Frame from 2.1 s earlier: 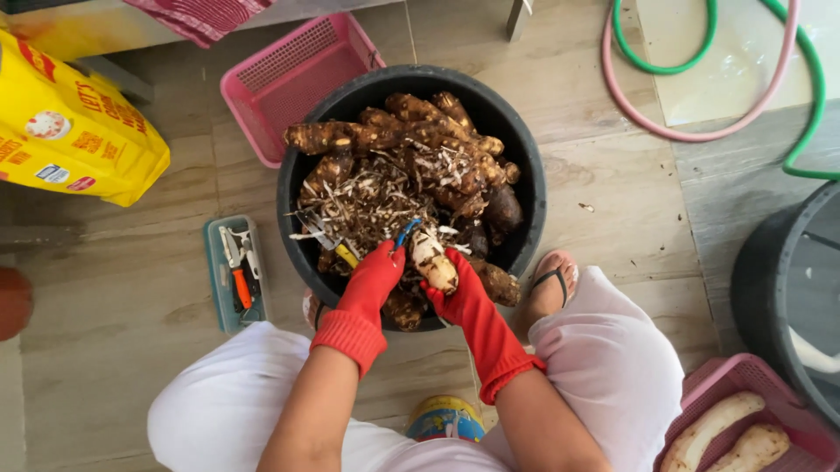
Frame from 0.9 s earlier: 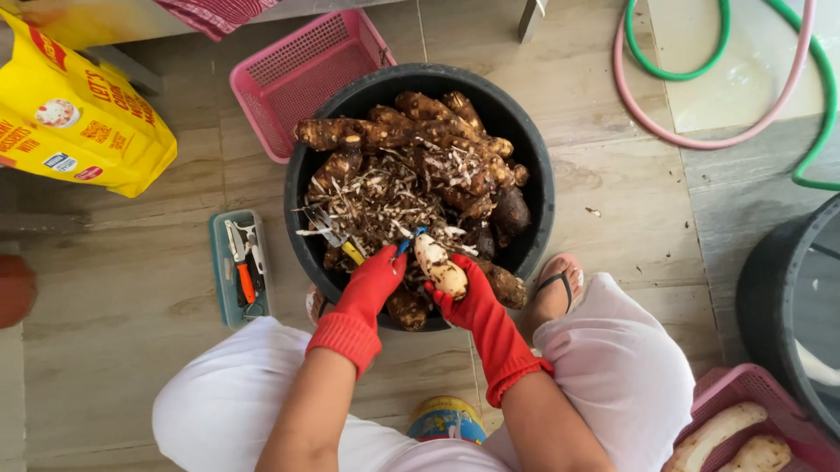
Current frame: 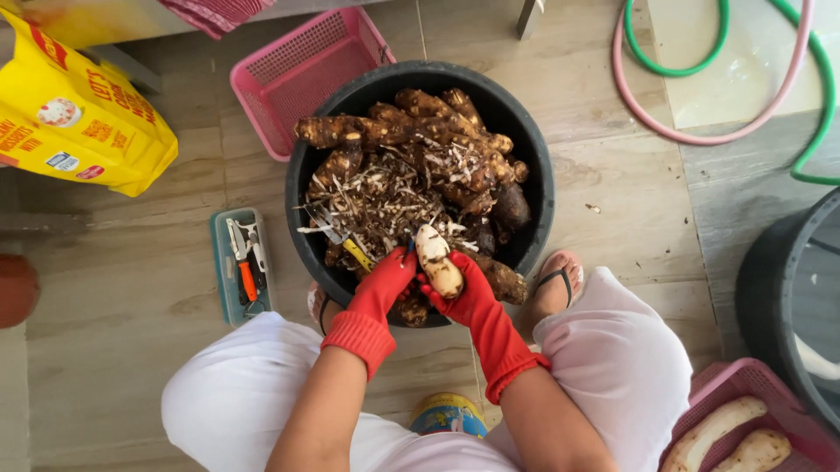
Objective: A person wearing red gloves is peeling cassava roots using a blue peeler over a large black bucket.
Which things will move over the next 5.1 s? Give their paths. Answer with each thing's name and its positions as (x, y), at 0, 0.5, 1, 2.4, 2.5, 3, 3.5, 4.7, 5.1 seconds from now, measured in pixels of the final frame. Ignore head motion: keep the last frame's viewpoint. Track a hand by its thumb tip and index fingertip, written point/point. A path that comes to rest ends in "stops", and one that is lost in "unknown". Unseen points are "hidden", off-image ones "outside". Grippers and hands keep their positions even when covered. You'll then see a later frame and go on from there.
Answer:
peeled pale cassava root: (438, 261) (453, 256) (463, 257) (452, 249) (454, 245) (472, 209) (469, 176) (457, 206) (457, 201)
blue peeler: (411, 246) (426, 238) (422, 247) (401, 263) stops
yellow-handled peeling knife: (349, 245) (349, 245) (349, 245) (341, 239) (344, 233) (354, 224) (355, 181) (381, 179) (356, 186)
left hand: (418, 254)/(419, 259) (426, 267)/(417, 260) (424, 277)/(411, 269) (363, 238)/(323, 236) (364, 236)/(327, 227) (375, 220)/(366, 193) (390, 178)/(397, 155) (412, 189)/(411, 176) (413, 197)/(415, 176)
right hand: (455, 254)/(430, 265) (443, 280)/(460, 233) (462, 286)/(471, 230) (476, 235)/(472, 248) (482, 230)/(468, 243) (498, 209)/(467, 206) (470, 164)/(480, 128) (435, 223)/(447, 159) (425, 231)/(440, 163)

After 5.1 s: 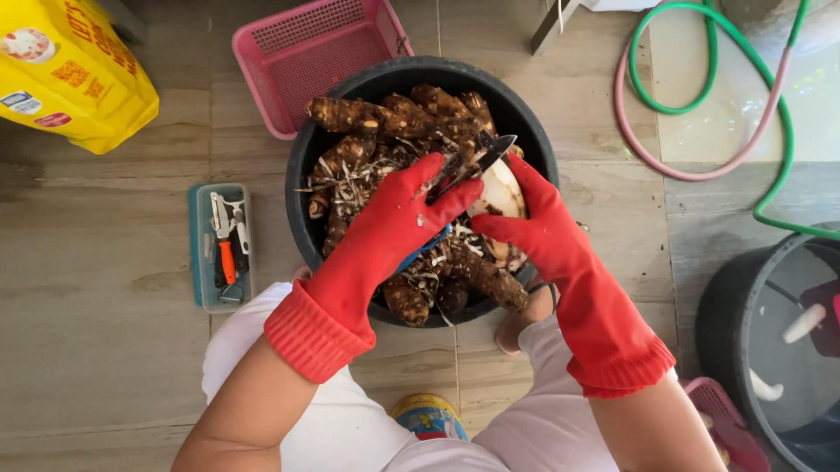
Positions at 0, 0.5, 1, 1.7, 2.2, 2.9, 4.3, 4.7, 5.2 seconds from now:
peeled pale cassava root: (499, 203) (494, 203) (497, 209) (492, 201) (495, 200) (500, 195) (507, 178) (504, 178) (511, 177)
yellow-handled peeling knife: (457, 177) (453, 164) (455, 176) (463, 161) (476, 191) (480, 189) (486, 199) (485, 202) (482, 210)
left hand: (473, 194)/(473, 172) (445, 169)/(457, 159) (485, 170)/(471, 177) (470, 187)/(448, 174) (479, 210)/(459, 200) (496, 205)/(481, 213) (451, 223)/(477, 192) (445, 232)/(466, 185) (440, 243)/(475, 189)
right hand: (464, 231)/(483, 160) (476, 210)/(490, 152) (476, 217)/(489, 156) (515, 154)/(490, 175) (516, 160)/(500, 170) (504, 156)/(491, 130) (532, 136)/(500, 152) (542, 147)/(508, 150) (539, 156)/(495, 155)

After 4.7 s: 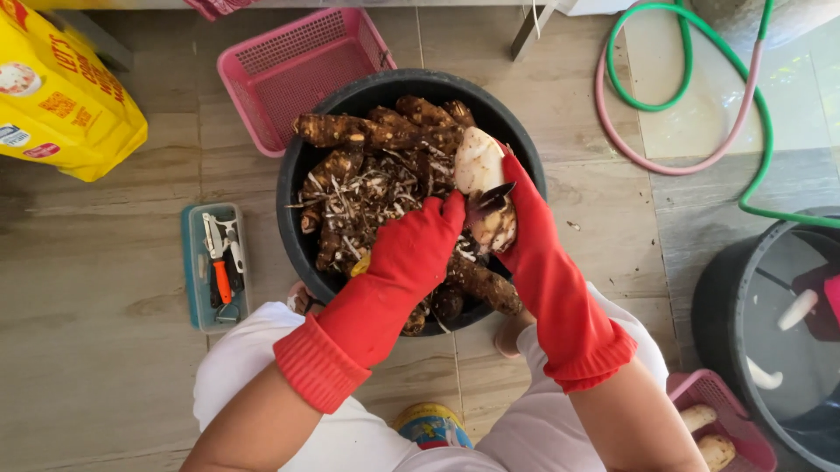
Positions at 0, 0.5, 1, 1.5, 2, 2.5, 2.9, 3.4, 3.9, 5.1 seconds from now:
peeled pale cassava root: (486, 187) (492, 186) (499, 188) (507, 181) (502, 182) (500, 183) (500, 182) (506, 175) (511, 167) (497, 181)
yellow-handled peeling knife: (470, 211) (466, 220) (472, 224) (474, 215) (475, 198) (478, 196) (475, 206) (480, 224) (484, 234) (481, 200)
left hand: (433, 243)/(450, 197) (428, 255)/(458, 199) (430, 251)/(461, 200) (429, 245)/(467, 184) (461, 228)/(465, 161) (446, 237)/(457, 169) (430, 243)/(461, 170) (477, 250)/(477, 180) (493, 255)/(479, 179) (487, 219)/(472, 168)
right hand: (519, 156)/(488, 160) (517, 164)/(475, 166) (522, 149)/(490, 163) (533, 156)/(486, 154) (525, 162)/(485, 155) (526, 163)/(481, 152) (523, 163)/(480, 160) (541, 152)/(491, 148) (545, 145)/(536, 134) (526, 169)/(485, 179)

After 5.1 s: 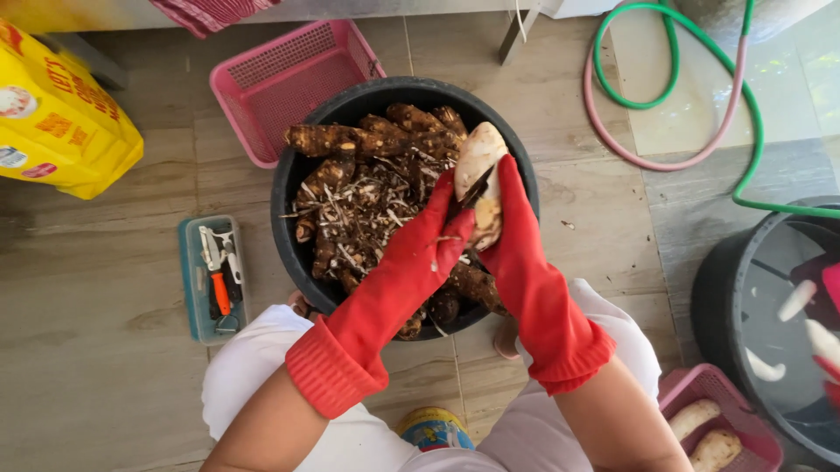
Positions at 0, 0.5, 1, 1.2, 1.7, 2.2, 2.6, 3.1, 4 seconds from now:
yellow-handled peeling knife: (465, 202) (464, 240) (458, 237) (458, 238) (459, 234) (469, 218) (459, 238) (457, 195) (455, 206)
left hand: (471, 220)/(456, 171) (472, 266)/(459, 189) (458, 254)/(464, 185) (464, 264)/(454, 182) (475, 255)/(471, 180) (481, 247)/(463, 175) (464, 268)/(465, 183) (453, 222)/(467, 187) (454, 223)/(469, 178)
right hand: (510, 170)/(471, 181) (527, 157)/(478, 157) (510, 168)/(468, 167) (527, 168)/(484, 170) (512, 167)/(474, 166) (514, 159)/(490, 162) (510, 159)/(479, 154) (507, 169)/(473, 176) (515, 174)/(476, 170)

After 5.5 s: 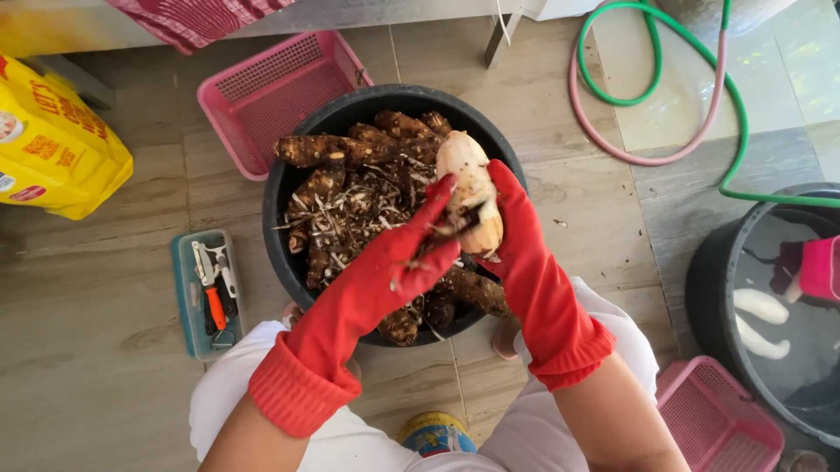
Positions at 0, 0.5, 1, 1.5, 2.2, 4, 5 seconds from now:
peeled pale cassava root: (470, 193) (466, 190) (472, 188) (465, 190) (460, 198) (450, 207) (462, 175)
yellow-handled peeling knife: (448, 227) (449, 215) (448, 239) (442, 225) (444, 225) (423, 221) (396, 236)
left hand: (456, 251)/(461, 177) (445, 191)/(443, 229) (460, 267)/(463, 185) (449, 257)/(446, 178) (449, 248)/(435, 173) (424, 246)/(430, 176) (414, 196)/(409, 195)
right hand: (492, 172)/(451, 171) (500, 160)/(467, 164) (494, 166)/(451, 170) (498, 168)/(474, 170) (475, 170)/(463, 156) (429, 237)/(440, 183) (476, 170)/(477, 144)

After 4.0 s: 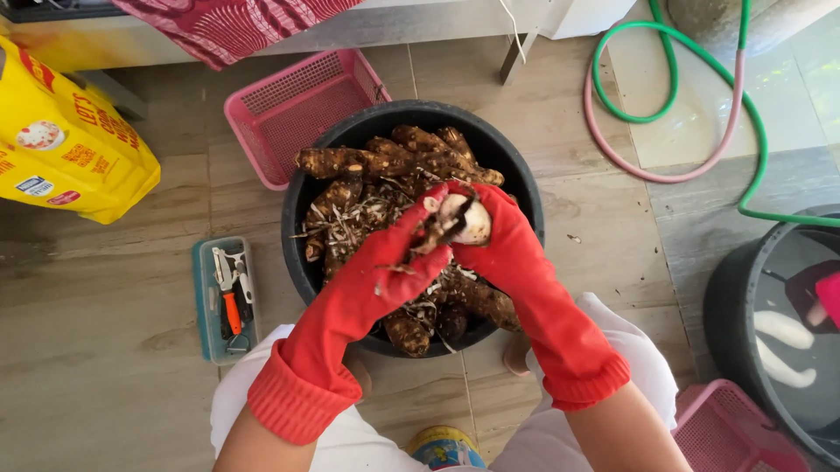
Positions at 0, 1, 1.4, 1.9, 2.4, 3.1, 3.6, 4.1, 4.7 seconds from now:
peeled pale cassava root: (466, 219) (478, 188) (442, 223) (471, 211) (471, 222) (471, 226) (465, 230) (485, 210) (472, 226)
yellow-handled peeling knife: (440, 231) (412, 245) (382, 232) (452, 246) (452, 244) (456, 249) (446, 220) (438, 232) (441, 214)
left hand: (440, 254)/(448, 188) (432, 207)/(426, 206) (420, 196)/(415, 184) (465, 272)/(451, 193) (463, 265)/(456, 189) (474, 274)/(463, 187) (463, 226)/(448, 221) (452, 245)/(434, 205) (449, 228)/(447, 203)
right hand: (445, 247)/(457, 195) (492, 183)/(494, 159) (445, 237)/(448, 196) (452, 233)/(456, 198) (456, 265)/(459, 208) (450, 263)/(459, 203) (456, 230)/(463, 200) (444, 236)/(473, 178) (439, 259)/(461, 203)

